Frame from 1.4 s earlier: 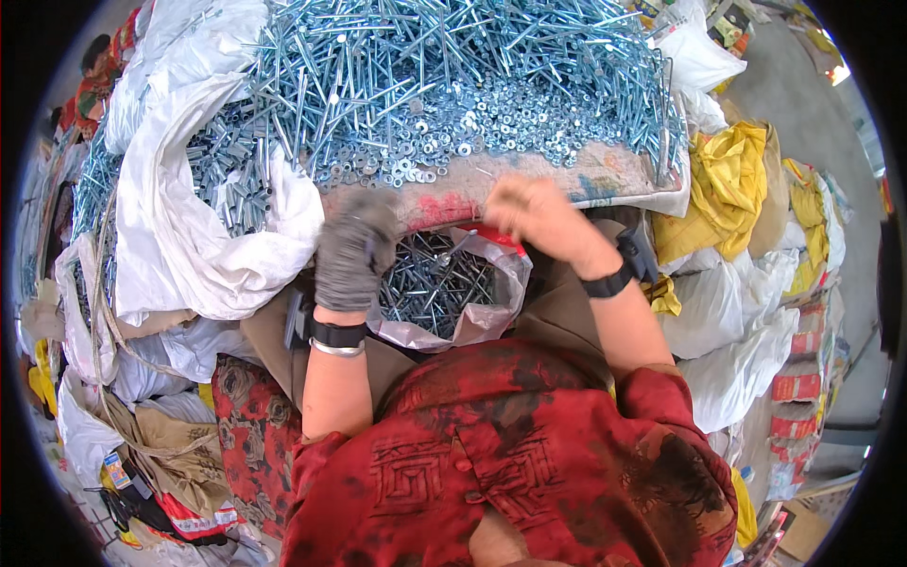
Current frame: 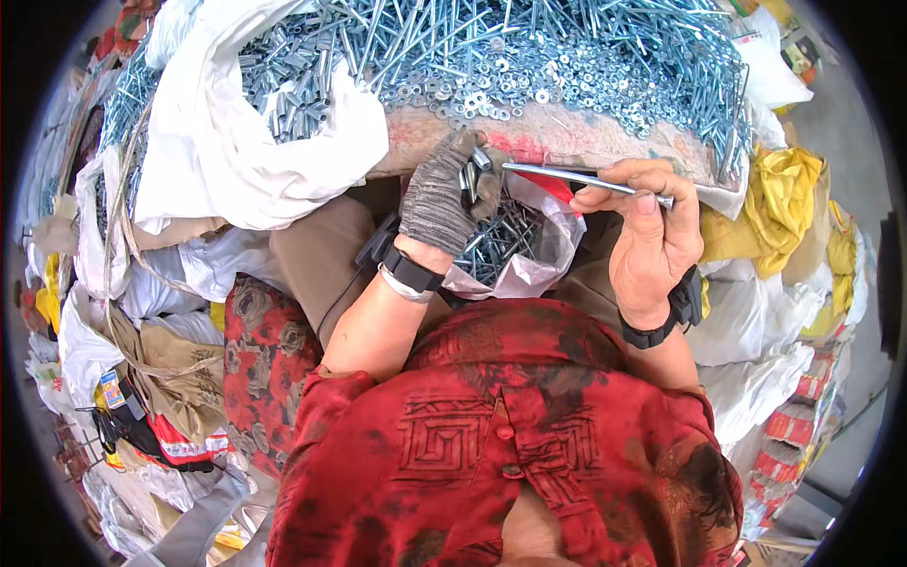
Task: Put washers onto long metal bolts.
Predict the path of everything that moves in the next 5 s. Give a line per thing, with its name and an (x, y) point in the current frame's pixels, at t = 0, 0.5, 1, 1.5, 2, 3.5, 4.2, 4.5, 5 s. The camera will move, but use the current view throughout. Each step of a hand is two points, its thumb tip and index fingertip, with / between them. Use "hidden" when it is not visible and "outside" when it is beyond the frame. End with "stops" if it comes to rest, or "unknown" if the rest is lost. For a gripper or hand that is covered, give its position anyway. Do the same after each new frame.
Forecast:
long metal bolt: (585, 180) (529, 155) (471, 134) (460, 123) (490, 125) (451, 101) (468, 99) (537, 134) (549, 149)
left hand: (459, 134)/(482, 139) (462, 125)/(484, 137) (487, 138)/(500, 154) (467, 143)/(474, 151) (500, 136)/(503, 155) (476, 117)/(496, 125) (492, 139)/(501, 140) (538, 186)/(539, 188) (538, 192)/(536, 189)
right hand: (646, 193)/(633, 181) (577, 182)/(568, 181) (531, 123)/(520, 120) (543, 116)/(534, 99) (707, 134)/(722, 126) (540, 117)/(544, 110) (626, 65)/(628, 67) (737, 92)/(736, 98) (678, 90)/(676, 92)

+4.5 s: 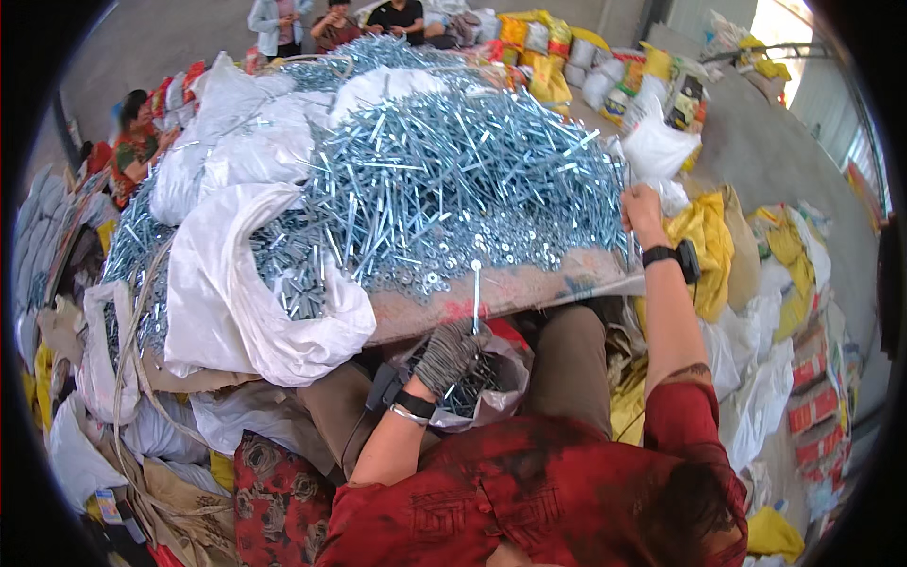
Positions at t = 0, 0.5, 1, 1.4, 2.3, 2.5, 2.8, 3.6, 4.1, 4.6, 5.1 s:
long metal bolt: (476, 298) (488, 306) (508, 323) (515, 332) (486, 301) (487, 298) (494, 298) (536, 324) (521, 325) (514, 307) (508, 315)
left hand: (486, 335)/(487, 337) (488, 340)/(486, 338) (490, 352)/(485, 343) (498, 356)/(493, 343) (491, 339)/(497, 332) (495, 334)/(502, 330) (499, 335)/(497, 329) (504, 376)/(505, 363) (507, 355)/(503, 341) (495, 347)/(491, 342) (489, 361)/(485, 345)
right hand: (620, 193)/(621, 198) (571, 221)/(572, 223) (530, 293)/(530, 293) (534, 304)/(517, 308) (513, 286)/(520, 276) (515, 281)/(521, 271) (525, 268)/(523, 263) (549, 306)/(547, 304) (499, 332)/(492, 327) (525, 299)/(510, 306) (489, 316)/(492, 329)

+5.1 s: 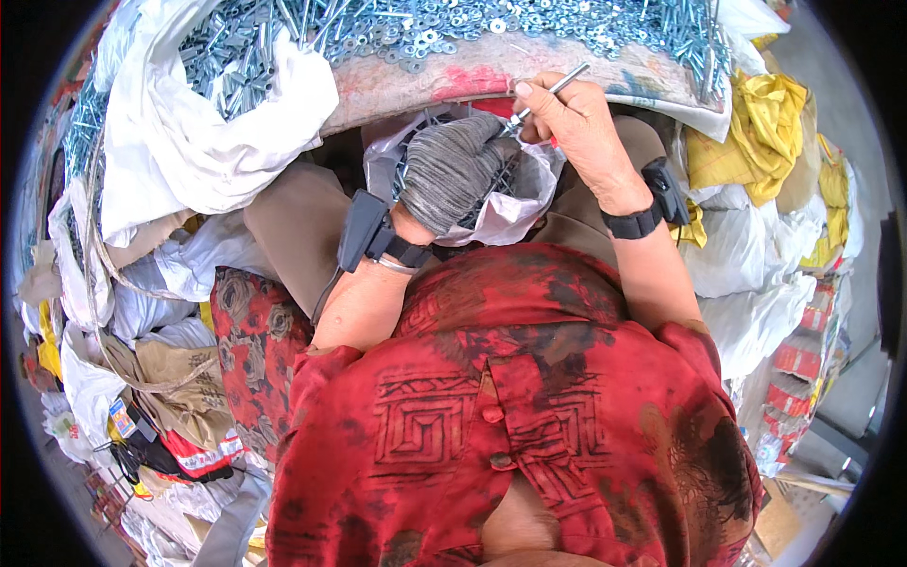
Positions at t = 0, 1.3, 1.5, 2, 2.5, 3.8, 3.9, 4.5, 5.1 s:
handful of short metal sleeves: hidden (382, 102) (382, 86) hidden hidden hidden hidden (407, 110) hidden
white and red sack of bolts: (475, 181) (459, 173) (463, 174) (450, 195) (450, 178) (444, 179) (461, 176) (490, 174) (490, 174)
left hand: (509, 158)/(505, 136) (394, 55)/(410, 50) (382, 39)/(409, 34) (364, 55)/(389, 49) (445, 107)/(451, 109) (318, 148)/(315, 126) (349, 150)/(334, 144) (402, 71)/(422, 73) (479, 94)/(493, 95)
right hand: (515, 93)/(518, 113) (514, 228)/(502, 218) (518, 240)/(516, 229) (447, 158)/(461, 120) (493, 149)/(491, 138) (564, 117)/(567, 114) (570, 126)/(574, 123) (597, 13)/(594, 20) outside

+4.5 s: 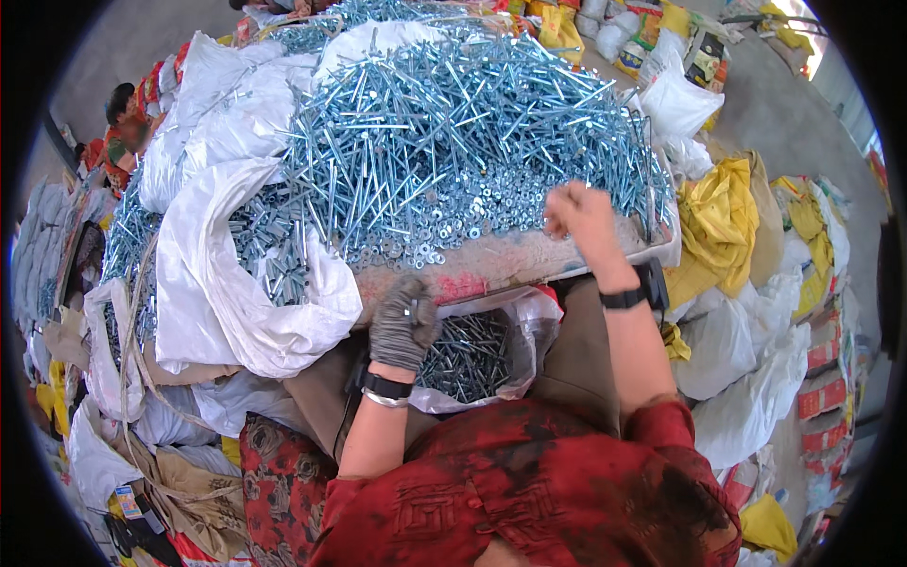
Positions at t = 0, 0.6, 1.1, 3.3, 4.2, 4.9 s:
long metal bolt: hidden hidden (548, 54) (412, 280) (447, 284) (453, 281)
left hand: (407, 281)/(421, 281) (462, 302)/(474, 297) (468, 304)/(478, 302) (435, 293)/(445, 294) (462, 291)/(468, 294) (473, 299)/(479, 302)
right hand: (546, 205)/(546, 210) (520, 95)/(535, 79) (550, 62)/(567, 60) (509, 241)/(493, 234) (482, 243)/(484, 237) (493, 243)/(507, 236)

